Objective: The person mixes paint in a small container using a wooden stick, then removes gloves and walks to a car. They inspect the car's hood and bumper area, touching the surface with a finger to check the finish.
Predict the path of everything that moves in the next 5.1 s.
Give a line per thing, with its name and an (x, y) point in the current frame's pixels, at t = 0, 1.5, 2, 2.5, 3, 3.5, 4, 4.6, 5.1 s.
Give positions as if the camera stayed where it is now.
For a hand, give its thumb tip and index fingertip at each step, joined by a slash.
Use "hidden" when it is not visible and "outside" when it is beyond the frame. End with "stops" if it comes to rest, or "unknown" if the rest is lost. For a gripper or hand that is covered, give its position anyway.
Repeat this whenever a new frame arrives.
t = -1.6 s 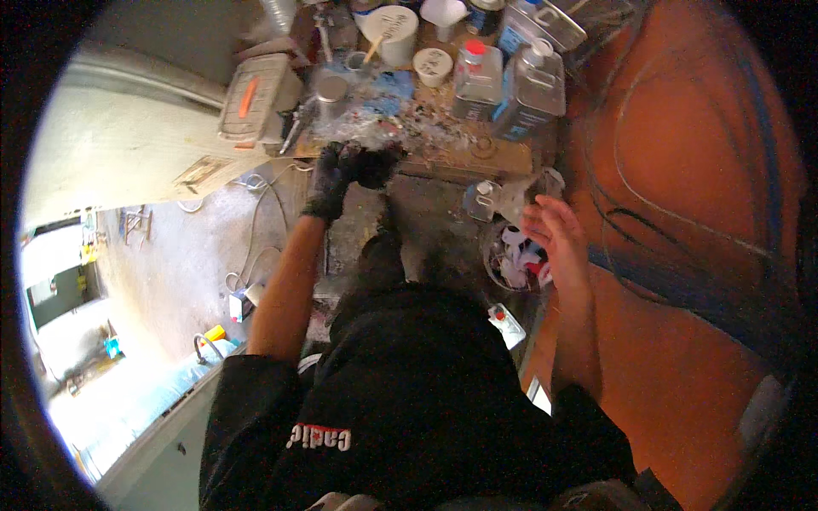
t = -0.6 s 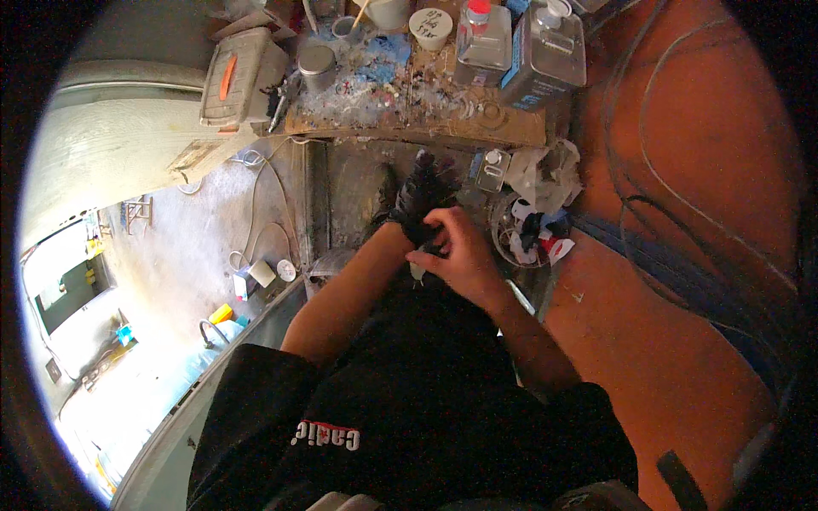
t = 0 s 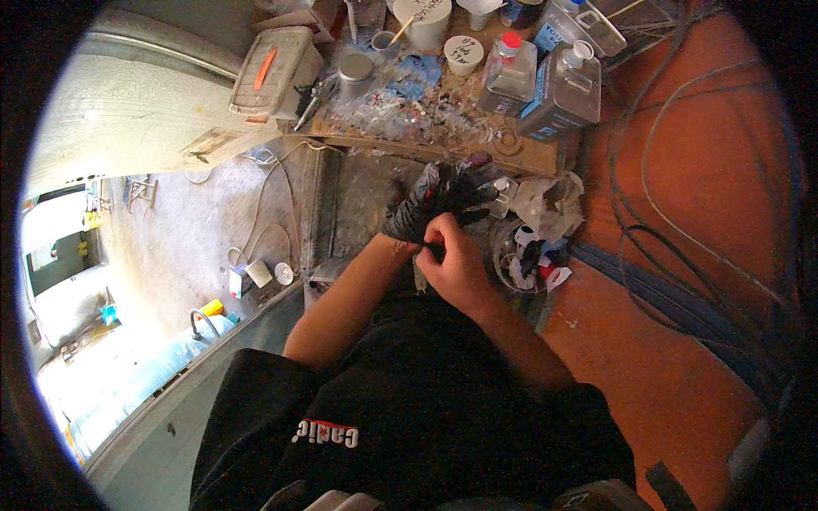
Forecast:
black disposable glove: (470, 187) (542, 257) (544, 258) (546, 258) (546, 258) (546, 258) hidden hidden hidden
left hand: (445, 156)/(491, 161) (342, 290)/(344, 286) (330, 295)/(331, 292) (293, 249)/(295, 252) (339, 189)/(342, 193) (423, 222)/(424, 220) (548, 369)/(549, 365) (529, 460)/(528, 455) (576, 487)/(574, 481)
right hand: (423, 247)/(433, 233) (549, 261)/(555, 254) (499, 143)/(502, 127) (535, 302)/(540, 297) (419, 351)/(413, 341) (439, 358)/(439, 353) (424, 420)/(428, 417) (559, 480)/(562, 477) (605, 440)/(607, 436)

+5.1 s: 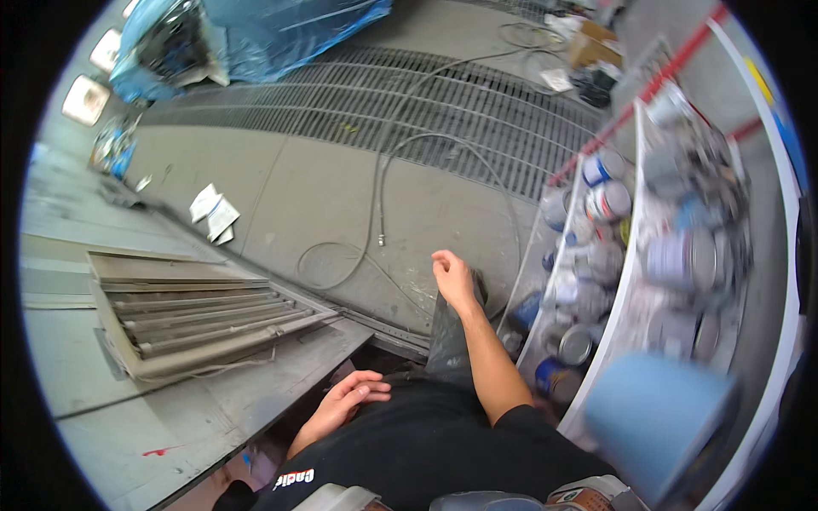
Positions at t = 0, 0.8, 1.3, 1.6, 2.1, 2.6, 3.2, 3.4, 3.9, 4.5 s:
thin metal knife blade: hidden hidden hidden hidden hidden hidden (739, 54) hidden outside (234, 62)
left hand: (367, 390)/(379, 380) (310, 296)/(302, 298) (288, 151)/(289, 152) (424, 36)/(427, 37) (751, 80)/(750, 80) (752, 97)/(757, 105) (725, 37)/(729, 38) unknown
right hand: (441, 263)/(439, 258) (474, 167)/(473, 164) (597, 50)/(603, 39) unknown

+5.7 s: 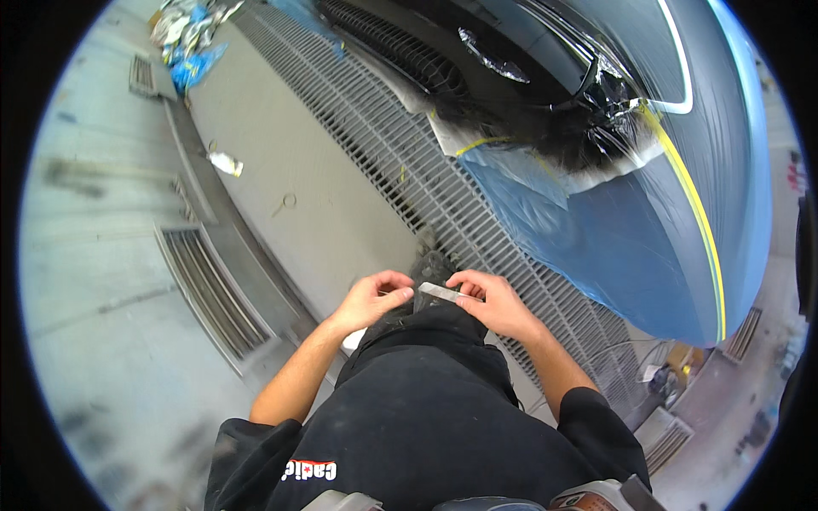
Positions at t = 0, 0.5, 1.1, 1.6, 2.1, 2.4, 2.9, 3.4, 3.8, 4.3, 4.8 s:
thin metal knife blade: (442, 293) (392, 166) (432, 155) (549, 102) (546, 82) stops
left hand: (404, 292)/(405, 285) (371, 164)/(372, 168) (321, 201)/(309, 198) (320, 252)/(307, 215) (321, 261)/(308, 223) stops
right hand: (461, 300)/(454, 287) (410, 173)/(405, 163) (444, 170)/(447, 158) (561, 118)/(557, 102) (563, 97)/(554, 84) (561, 97)/(553, 84) (565, 99)/(555, 86) stops

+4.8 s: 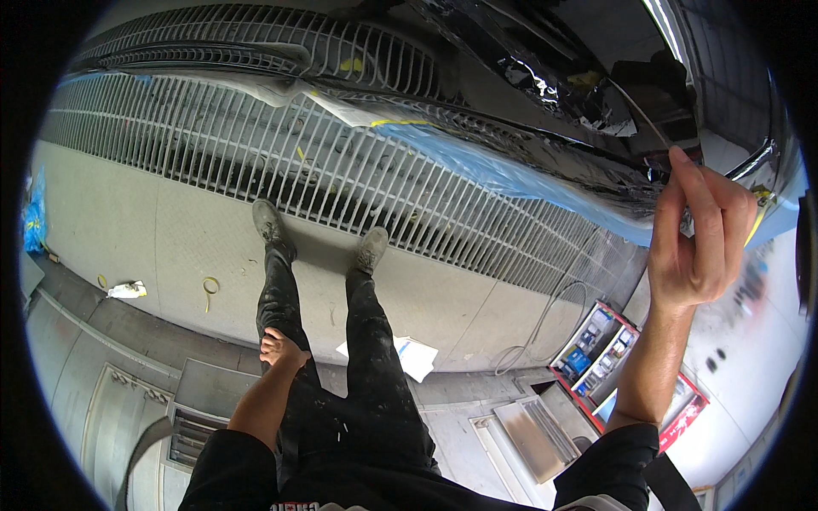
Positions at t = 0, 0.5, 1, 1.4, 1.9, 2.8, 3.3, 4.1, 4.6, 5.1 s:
thin metal knife blade: (643, 116) (651, 126) (656, 142) (660, 155) (652, 159) (628, 118) (626, 110) (630, 111) (632, 115) (635, 120)
right hand: (669, 180)/(674, 154) (675, 188)/(678, 164) (673, 198)/(678, 176) (674, 205)/(680, 185) (675, 220)/(678, 200) (651, 191)/(671, 164) (651, 178)/(667, 155) (660, 186)/(672, 158) (659, 187)/(670, 160) (661, 190)/(672, 165)

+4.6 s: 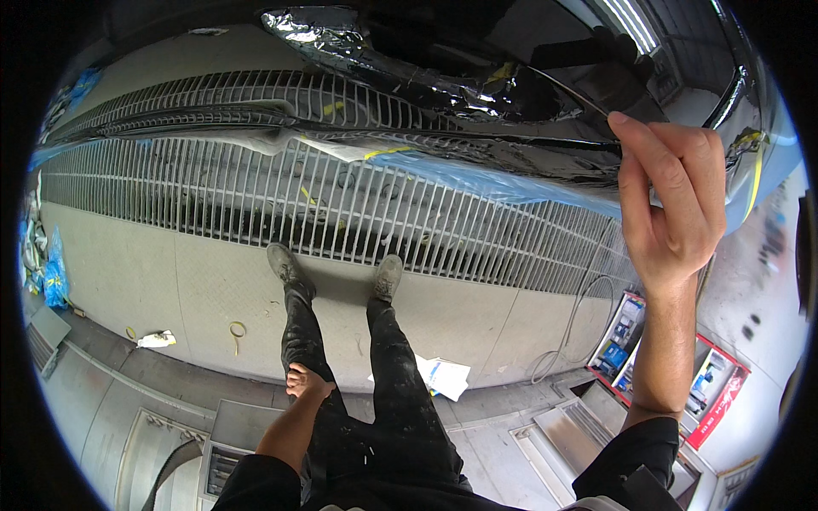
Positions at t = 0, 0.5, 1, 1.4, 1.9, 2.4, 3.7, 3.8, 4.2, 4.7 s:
thin metal knife blade: (571, 92) (576, 96) (591, 107) (602, 118) (599, 140) (413, 22) (412, 3) (414, 6) (440, 10) (460, 30)
right hand: (622, 158)/(620, 126) (626, 162)/(626, 131) (635, 168)/(633, 140) (648, 177)/(646, 150) (646, 196)/(648, 172) (528, 70)/(483, 32) (525, 30)/outside (528, 32)/(467, 3) (550, 45)/(498, 18) (566, 74)/(514, 32)

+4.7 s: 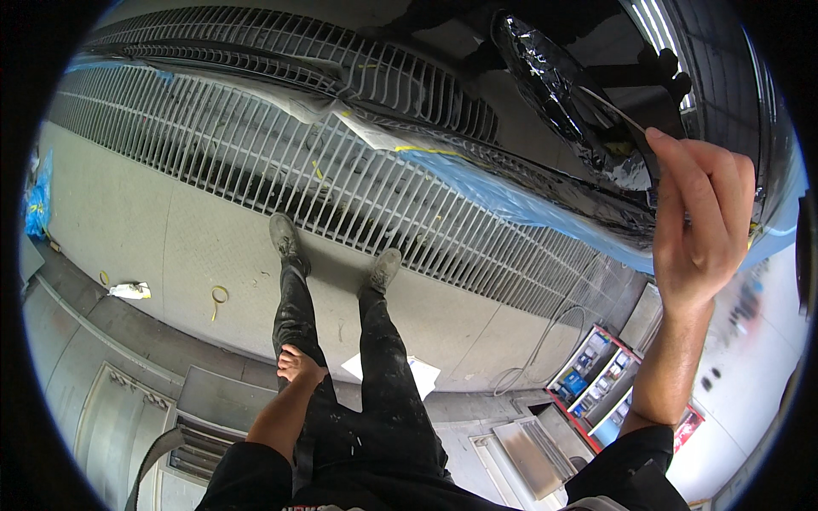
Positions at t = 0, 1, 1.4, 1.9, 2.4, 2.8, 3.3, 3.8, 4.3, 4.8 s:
thin metal knife blade: (616, 110) (572, 40) (588, 51) (612, 82) (625, 114) (612, 132) (612, 176) (583, 214) (563, 209) (583, 269)
left hand: (322, 372)/(279, 347) (324, 374)/(281, 348) (324, 373)/(281, 348) (323, 372)/(279, 348) (321, 372)/(279, 347) (320, 372)/(278, 345) (318, 367)/(274, 341) (287, 348)/(249, 317) (265, 343)/(242, 316) (308, 376)/(261, 348)
right hand: (667, 173)/(660, 142) (654, 106)/(632, 72) (667, 118)/(645, 85) (680, 147)/(661, 119) (673, 171)/(665, 146) (650, 192)/(653, 170) (637, 227)/(645, 210) (596, 251)/(601, 238) (569, 249)/(574, 234) (585, 297)/(597, 284)

